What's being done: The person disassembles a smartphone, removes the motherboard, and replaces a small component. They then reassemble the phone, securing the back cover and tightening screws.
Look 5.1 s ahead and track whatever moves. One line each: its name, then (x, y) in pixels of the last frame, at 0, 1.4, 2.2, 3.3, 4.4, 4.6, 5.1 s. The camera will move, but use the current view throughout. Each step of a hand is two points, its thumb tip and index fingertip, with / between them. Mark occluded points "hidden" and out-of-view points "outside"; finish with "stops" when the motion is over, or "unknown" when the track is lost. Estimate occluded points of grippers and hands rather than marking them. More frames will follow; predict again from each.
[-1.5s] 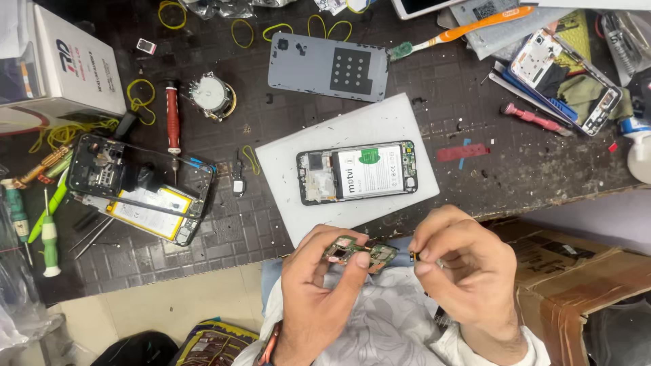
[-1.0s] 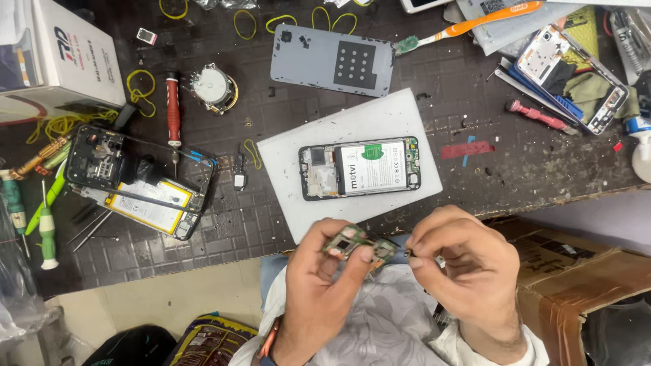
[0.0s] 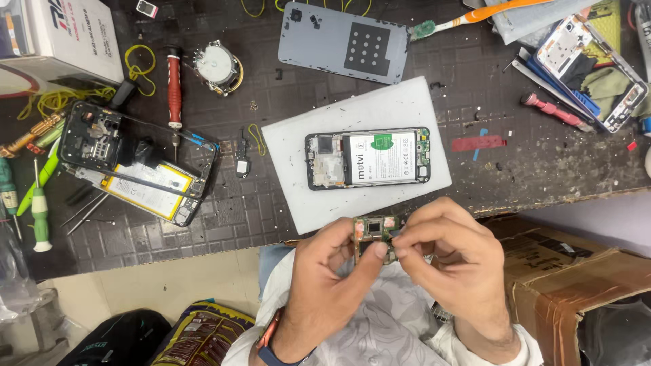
green motherboard with copper foil: (376, 234) (380, 254) (367, 218) (369, 220) (393, 281) (394, 286) (387, 271)
small black camera module: (395, 240) (402, 257) (389, 225) (393, 224) (422, 267) (423, 269) (415, 261)
left hand: (381, 249)/(383, 236) (392, 261)/(386, 243) (379, 228)/(376, 209) (374, 224)/(374, 212) (411, 273)/(402, 252) (413, 276)/(404, 257) (399, 273)/(392, 248)
right hand: (400, 250)/(400, 237) (405, 266)/(412, 251) (392, 244)/(397, 213) (396, 239)/(405, 218) (413, 260)/(423, 249) (413, 260)/(422, 250) (407, 260)/(418, 244)

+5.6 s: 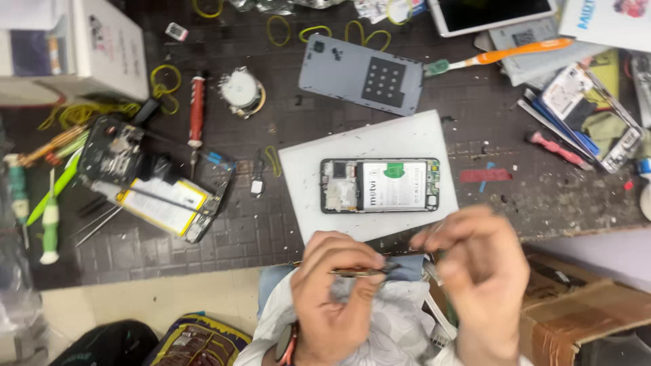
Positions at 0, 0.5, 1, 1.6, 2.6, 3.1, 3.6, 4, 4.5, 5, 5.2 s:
green motherboard with copper foil: (356, 272) (319, 247) (310, 219) (317, 211) (315, 200) (324, 213) (360, 217) (395, 237) (420, 232) (427, 230) (427, 229)
left hand: (383, 268)/(373, 262) (344, 246)/(337, 242) (313, 224)/(314, 207) (318, 221)/(323, 196) (346, 239)/(294, 175) (330, 239)/(340, 189) (320, 212)/(401, 221) (353, 224)/(433, 274) (393, 250)/(401, 234) (393, 246)/(397, 226) (394, 245)/(400, 225)
right hand: (438, 259)/(452, 237) (367, 122)/(365, 101) (181, 54)/(168, 42) (166, 56)/(169, 50) (180, 59)/(183, 42) (204, 39)/(200, 24) (415, 192)/(414, 208) (421, 237)/(418, 242) (441, 224)/(441, 219) (491, 235)/(494, 235) (479, 238)/(490, 237)

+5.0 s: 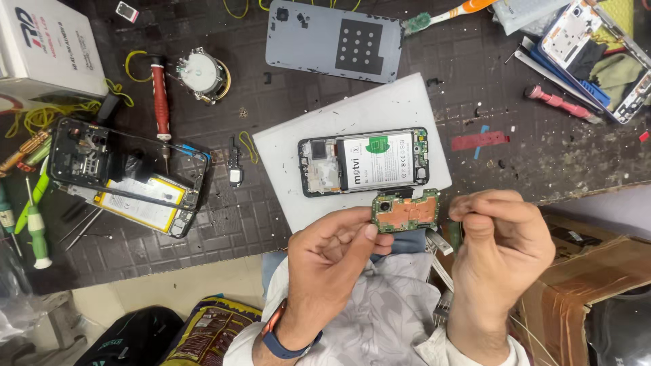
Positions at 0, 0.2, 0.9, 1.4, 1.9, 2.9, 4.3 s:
green motherboard with copper foil: (406, 210) (405, 209) (409, 215) (411, 214) (417, 214) (410, 217) (387, 260)
left hand: (371, 231)/(375, 209) (371, 230)/(377, 207) (377, 228)/(389, 209) (376, 227)/(390, 210) (388, 236)/(392, 212) (365, 228)/(377, 212) (377, 272)/(369, 248)
right hand: (471, 212)/(477, 211) (462, 214)/(474, 212) (399, 239)/(403, 220) (401, 233)/(406, 218) (405, 236)/(410, 219) (418, 226)/(450, 188) (393, 270)/(408, 211)

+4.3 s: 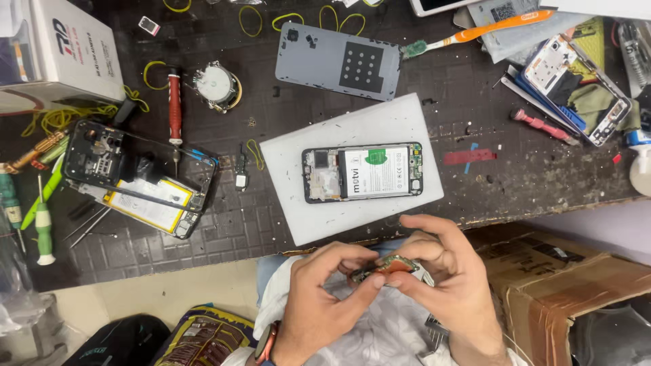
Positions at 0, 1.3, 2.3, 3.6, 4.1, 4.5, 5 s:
green motherboard with copper foil: (389, 267) (326, 167) (327, 172) (330, 172) stops
left hand: (379, 277)/(372, 255) (326, 171)/(303, 156) (312, 165)/(304, 169) (320, 211)/(323, 146) (319, 199)/(319, 148) (317, 200)/(318, 148) (321, 200)/(323, 152)
right hand: (394, 278)/(409, 222) (423, 228)/(427, 211) (416, 222)/(419, 206) (410, 219)/(413, 208) stops

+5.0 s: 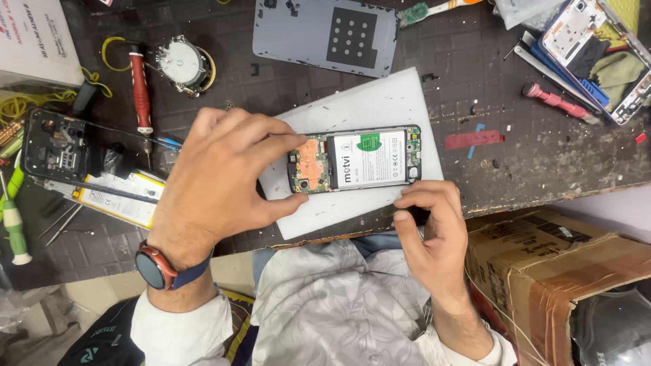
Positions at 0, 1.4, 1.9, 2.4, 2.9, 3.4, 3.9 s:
green motherboard with copper foil: (310, 165) (308, 165) (303, 167) (304, 151) (337, 178) (375, 216) (379, 225)
open phone body with white Motvi battery: (354, 160) (352, 161) (345, 165) (341, 158) (346, 210) (375, 241) (377, 249)
white foam pad: (345, 155) (345, 155) (334, 159) stops
left hand: (298, 198)/(299, 145) (307, 187)/(297, 144) (307, 187)/(272, 136) (320, 184)/(253, 134) (311, 189)/(338, 178) (345, 228)/(370, 218) (355, 230)/(370, 226)
right hand: (399, 212)/(402, 202) (381, 214)/(401, 182) (342, 201)/(349, 131) (343, 190)/(365, 122) (357, 239)/(390, 191) (413, 203)/(414, 186) (410, 212)/(409, 187)

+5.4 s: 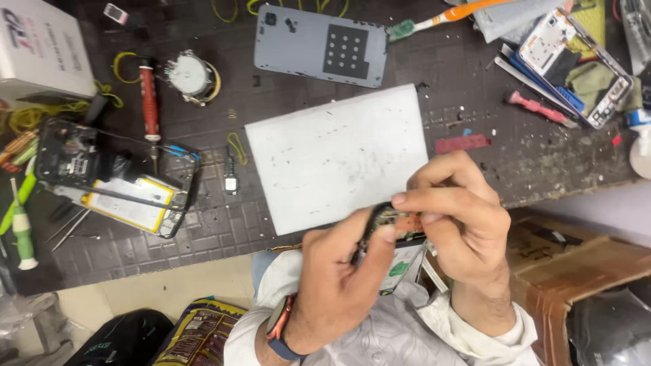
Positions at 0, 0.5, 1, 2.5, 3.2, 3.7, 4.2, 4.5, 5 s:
green motherboard with copper foil: (401, 224) (399, 214) (411, 216) (402, 204) (397, 205) (389, 201) (370, 190) (366, 189) (339, 188)
open phone body with white Motvi battery: (393, 250) (395, 246) (404, 247) (395, 237) (391, 236) (387, 233) (379, 221) (373, 221) (364, 215)
left hand: (388, 227)/(400, 214) (379, 218)/(390, 207) (387, 223)/(397, 207) (400, 229)/(398, 190) (393, 230)/(387, 180) (386, 223)/(388, 186) (373, 219)/(372, 192) (362, 218)/(364, 191) (346, 211)/(346, 190)
right hand: (429, 208)/(405, 197) (422, 222)/(421, 191) (424, 221)/(439, 205) (414, 215)/(418, 185) (408, 212)/(414, 191) (402, 209)/(408, 192) (403, 230)/(393, 210) (400, 230)/(380, 205) (398, 228)/(404, 205)

